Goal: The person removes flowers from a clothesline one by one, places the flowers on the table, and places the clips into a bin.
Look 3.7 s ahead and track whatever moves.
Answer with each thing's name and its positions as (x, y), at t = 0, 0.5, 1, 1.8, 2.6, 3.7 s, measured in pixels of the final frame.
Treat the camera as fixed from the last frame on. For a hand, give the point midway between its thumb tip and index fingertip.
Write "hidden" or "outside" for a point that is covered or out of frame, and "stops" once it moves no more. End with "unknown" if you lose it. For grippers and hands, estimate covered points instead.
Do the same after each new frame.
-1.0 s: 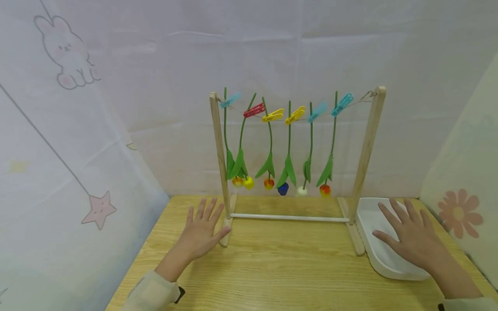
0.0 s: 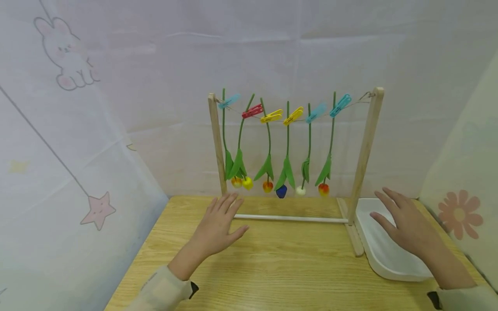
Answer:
left hand: (239, 212) (249, 207) (260, 196) (276, 185) (306, 163) (327, 141)
right hand: (367, 203) (367, 191) (365, 175) (366, 154) (355, 122) (340, 94)

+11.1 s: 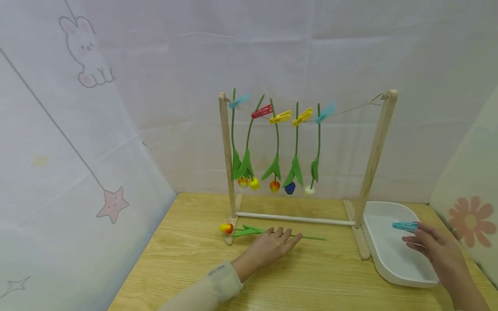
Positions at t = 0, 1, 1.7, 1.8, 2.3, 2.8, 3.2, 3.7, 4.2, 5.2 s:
red-yellow artificial tulip: (263, 232) (265, 235) (262, 251) (262, 252) (272, 252) stops
teal clothespin: (405, 226) (397, 230) (378, 234) stops
left hand: (285, 239) (289, 244) (285, 244) (284, 242) (284, 237) (287, 220) (291, 206) (299, 197) (303, 170) (310, 147)
right hand: (407, 229) (397, 232) (400, 228) (400, 227) (398, 218) (392, 202) (387, 187) (376, 167) (363, 150) (342, 114)

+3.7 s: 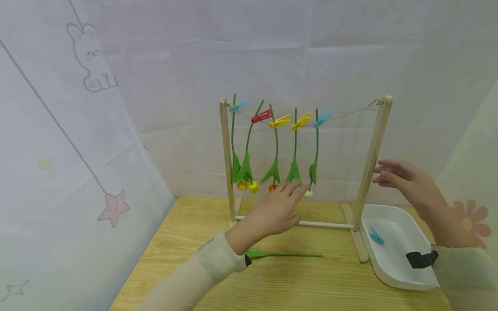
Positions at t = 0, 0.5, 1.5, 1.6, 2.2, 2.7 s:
left hand: (298, 200) (302, 173) (308, 150) (308, 150) (311, 147) (314, 146)
right hand: (373, 170) (360, 153) (339, 118) (338, 116) (325, 113) (322, 111)

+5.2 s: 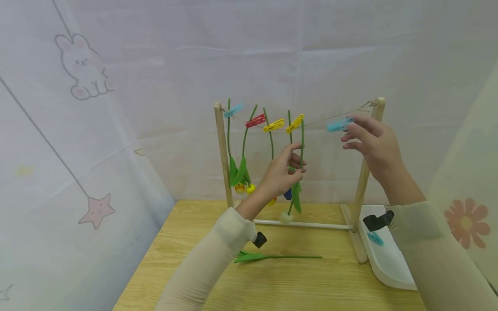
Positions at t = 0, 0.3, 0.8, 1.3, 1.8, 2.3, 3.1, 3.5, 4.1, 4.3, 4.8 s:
white artificial tulip: (300, 171) (292, 175) (283, 186) (272, 192) (260, 207) (263, 212) (254, 227) (251, 236) (256, 243) (256, 244) (254, 250)
light blue clothespin: (339, 125) (341, 133) (352, 145) (364, 159) (374, 179) (390, 197) (401, 218) (402, 222) (401, 225) (398, 228) (403, 234)
left hand: (297, 157) (291, 161) (284, 167) (276, 178) (271, 192) (266, 207) (266, 228) (273, 235) (277, 247) stops
right hand: (340, 124) (342, 132) (356, 144) (370, 159) (379, 179) (395, 197) (407, 218) (408, 222) (406, 227) (404, 230) (407, 235)

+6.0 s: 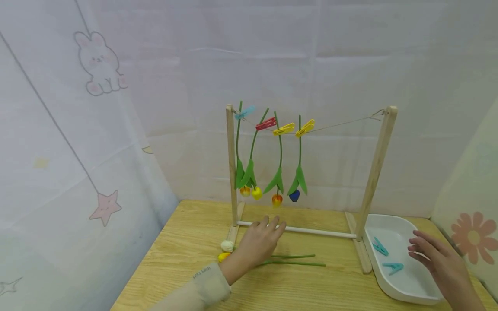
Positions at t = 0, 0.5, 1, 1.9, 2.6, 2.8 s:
left hand: (274, 231) (273, 218) (276, 203) (286, 190) (288, 167) (289, 162)
right hand: (409, 237) (393, 222) (383, 205) (368, 180) (354, 155) (347, 147)

